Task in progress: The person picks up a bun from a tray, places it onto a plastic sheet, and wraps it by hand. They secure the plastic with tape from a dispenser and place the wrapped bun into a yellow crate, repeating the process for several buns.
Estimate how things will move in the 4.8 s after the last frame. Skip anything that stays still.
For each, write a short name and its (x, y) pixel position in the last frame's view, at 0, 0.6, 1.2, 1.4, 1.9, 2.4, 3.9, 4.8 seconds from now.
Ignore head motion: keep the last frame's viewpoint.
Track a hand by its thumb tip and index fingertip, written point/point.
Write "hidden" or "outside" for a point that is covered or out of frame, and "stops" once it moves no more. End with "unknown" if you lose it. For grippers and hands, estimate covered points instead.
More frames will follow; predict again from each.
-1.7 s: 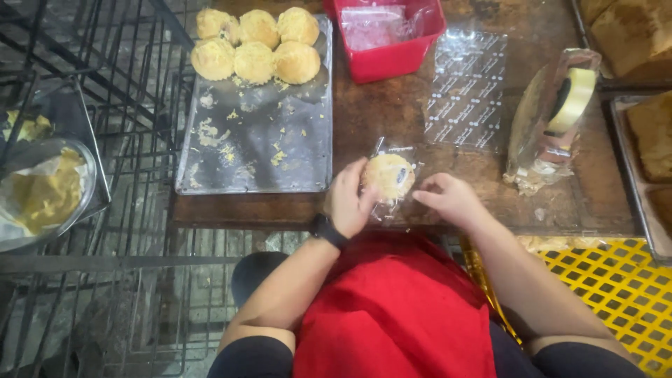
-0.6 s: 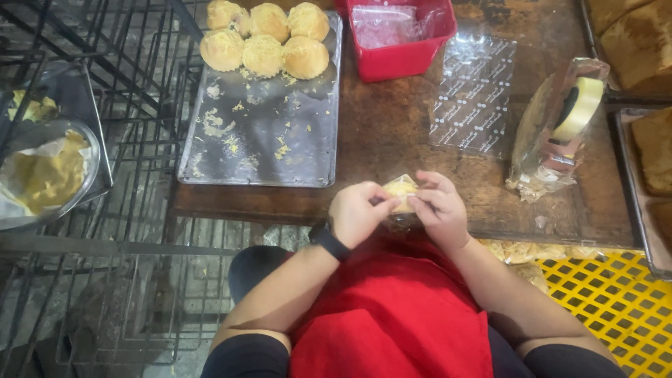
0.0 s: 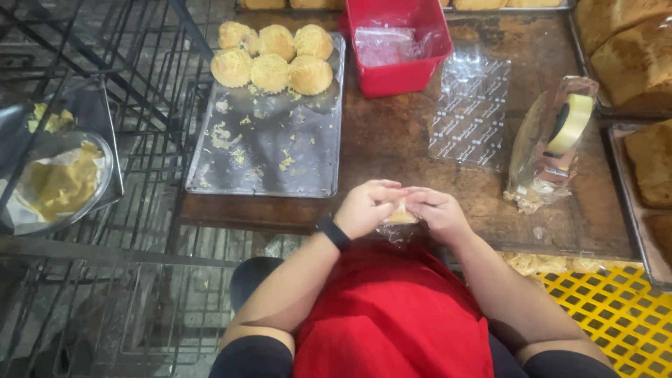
bun in clear plastic wrap: (400, 211) (409, 206) (409, 203) (409, 204) (411, 209) (409, 210) (395, 198) (401, 196)
left hand: (394, 205)/(404, 192) (398, 223)/(402, 207) (399, 223)/(401, 209) (400, 224)/(402, 209) (402, 231)/(411, 216) (403, 230)/(402, 213) (383, 219)/(375, 185) (396, 214)/(398, 199)
right hand: (412, 207)/(405, 201) (495, 185)/(492, 178) (578, 171)/(575, 169) (544, 188)/(537, 190) (427, 218)/(428, 227) (418, 227)/(420, 226) (415, 208)/(421, 194) (407, 214)/(427, 182)

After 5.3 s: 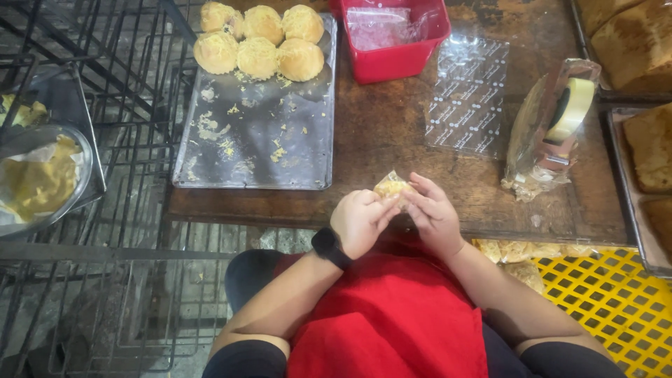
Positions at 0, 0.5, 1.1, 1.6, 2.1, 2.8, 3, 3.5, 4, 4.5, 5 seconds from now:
bun in clear plastic wrap: (392, 191) (395, 198) (404, 208) (402, 204) (399, 199) (397, 198) (396, 202) (401, 206) (411, 205) (406, 195) (404, 195)
left hand: (396, 211)/(397, 201) (393, 204)/(384, 183) (409, 228)/(403, 178) (399, 224)/(381, 190) (395, 223)/(394, 212) (395, 212)/(393, 206) (391, 206)/(374, 185) (386, 204)/(396, 192) (398, 221)/(405, 204) (397, 213)/(402, 201) (394, 213)/(401, 202)
right hand: (406, 206)/(404, 191) (409, 202)/(408, 197) (413, 207)/(414, 183) (440, 203)/(442, 185) (411, 220)/(423, 196) (413, 206)/(409, 199) (408, 201)/(410, 181) (407, 193)/(406, 189) (489, 176)/(487, 171) (577, 154)/(566, 154) (539, 182)/(533, 185)

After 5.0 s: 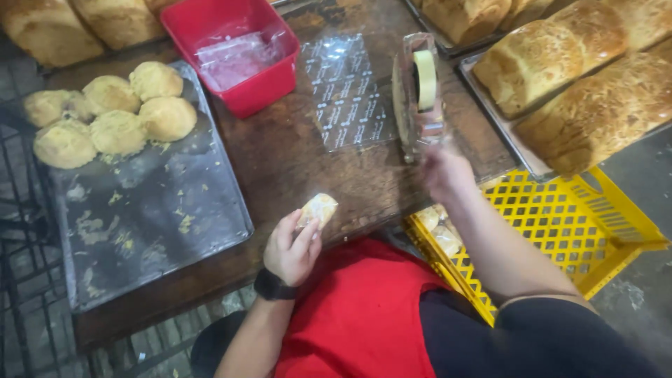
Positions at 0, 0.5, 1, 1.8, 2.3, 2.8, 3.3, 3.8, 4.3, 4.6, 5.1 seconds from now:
bun in clear plastic wrap: (317, 212) (316, 214) (316, 217) (319, 219) (322, 226) (343, 191) (425, 211) (479, 205) (480, 207) (480, 207) hidden
left hand: (316, 233)/(316, 221) (316, 239)/(322, 225) (316, 243)/(318, 226) (317, 240)/(316, 226) (321, 244)/(315, 229) (320, 239)/(300, 221) (305, 234)/(286, 214) (317, 234)/(303, 212) (317, 237)/(305, 215) (318, 235)/(303, 215) (309, 236)/(297, 213)
right hand: (427, 149)/(424, 154) (336, 217)/(339, 220) (339, 223)/(342, 217) (347, 227)/(344, 215) (343, 230)/(319, 201) (357, 215)/(360, 182) (430, 229)/(399, 198) (469, 218)/(489, 195) (483, 219)/(487, 213) (433, 243)/(431, 241) (334, 137)/(340, 127)

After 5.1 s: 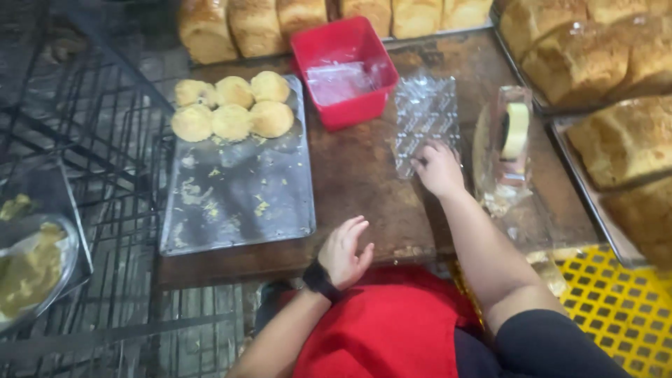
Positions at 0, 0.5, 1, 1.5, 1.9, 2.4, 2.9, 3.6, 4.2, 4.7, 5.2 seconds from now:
round yellow bun: (271, 119) (271, 119) (271, 119) (271, 119) (271, 119) (267, 106) (278, 108) (378, 207) (383, 215) (390, 222) (392, 225)
clear printed plastic sheet: (426, 126) (421, 126) (385, 188) (372, 198) (380, 204) (381, 197) (379, 196) (378, 216) (384, 199) (388, 207) (390, 211)
left hand: (369, 245)/(364, 221) (368, 247)/(364, 222) (364, 245)/(366, 220) (361, 253)/(355, 242) (274, 131)/(276, 126) (270, 104)/(263, 105) (275, 121)/(276, 117) (373, 227)/(382, 214) (365, 222)/(368, 208) (367, 217)/(355, 206) (393, 254)/(406, 235)
right hand: (411, 162)/(419, 155) (416, 154)/(421, 151) (369, 248)/(369, 238) (399, 254)/(394, 248) (405, 257)/(400, 250) (402, 250)/(400, 243) (407, 250)/(404, 244) (405, 273)/(404, 270) (414, 215)/(416, 214) (417, 211)/(421, 216) (415, 211)/(417, 203)

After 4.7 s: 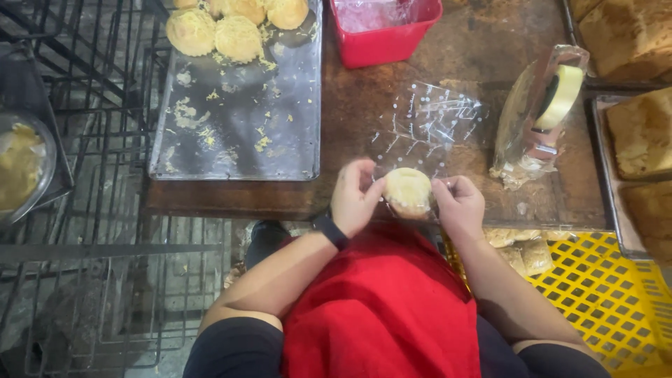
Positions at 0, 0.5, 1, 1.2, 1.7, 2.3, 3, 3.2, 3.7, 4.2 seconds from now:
round yellow bun: (407, 190) (409, 194) (412, 197) (411, 196) (409, 195) (407, 187) (418, 176) (423, 177) (420, 182) (420, 186)
clear printed plastic sheet: (407, 173) (409, 178) (411, 183) (411, 182) (411, 184) (411, 188) (420, 177) (424, 178) (421, 185) (419, 187)
left hand: (382, 181)/(371, 166) (404, 224)/(422, 207) (399, 229)/(417, 210) (398, 228)/(417, 209) (397, 229)/(417, 209) (398, 228)/(416, 209) (391, 206)/(401, 198) (395, 203)/(409, 184) (398, 212)/(410, 203) (397, 213)/(406, 205)
right hand: (435, 182)/(438, 188) (433, 182)/(437, 174) (415, 152)/(420, 141) (421, 144)/(425, 137) (414, 158)/(415, 145) (418, 170)/(420, 165) (428, 201)/(428, 191) (437, 205)/(433, 196) (564, 156)/(562, 155) (573, 148)/(571, 147)

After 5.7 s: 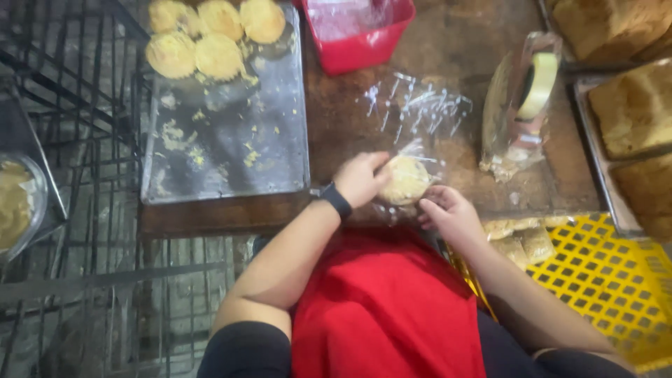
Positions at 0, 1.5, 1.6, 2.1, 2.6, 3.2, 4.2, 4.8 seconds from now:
left hand: (390, 171)/(388, 155) (391, 206)/(397, 190) (394, 205)/(397, 191) (390, 190)/(381, 173) (394, 202)/(403, 183) (395, 209)/(405, 195) (399, 210)/(414, 197) (400, 210)/(413, 196)
right hand: (426, 201)/(427, 194) (406, 207)/(406, 188) (406, 202)/(407, 190) (404, 189)/(401, 169) (409, 181)/(409, 182) (536, 126)/(531, 128) (538, 151)/(526, 158) (502, 164)/(509, 158)

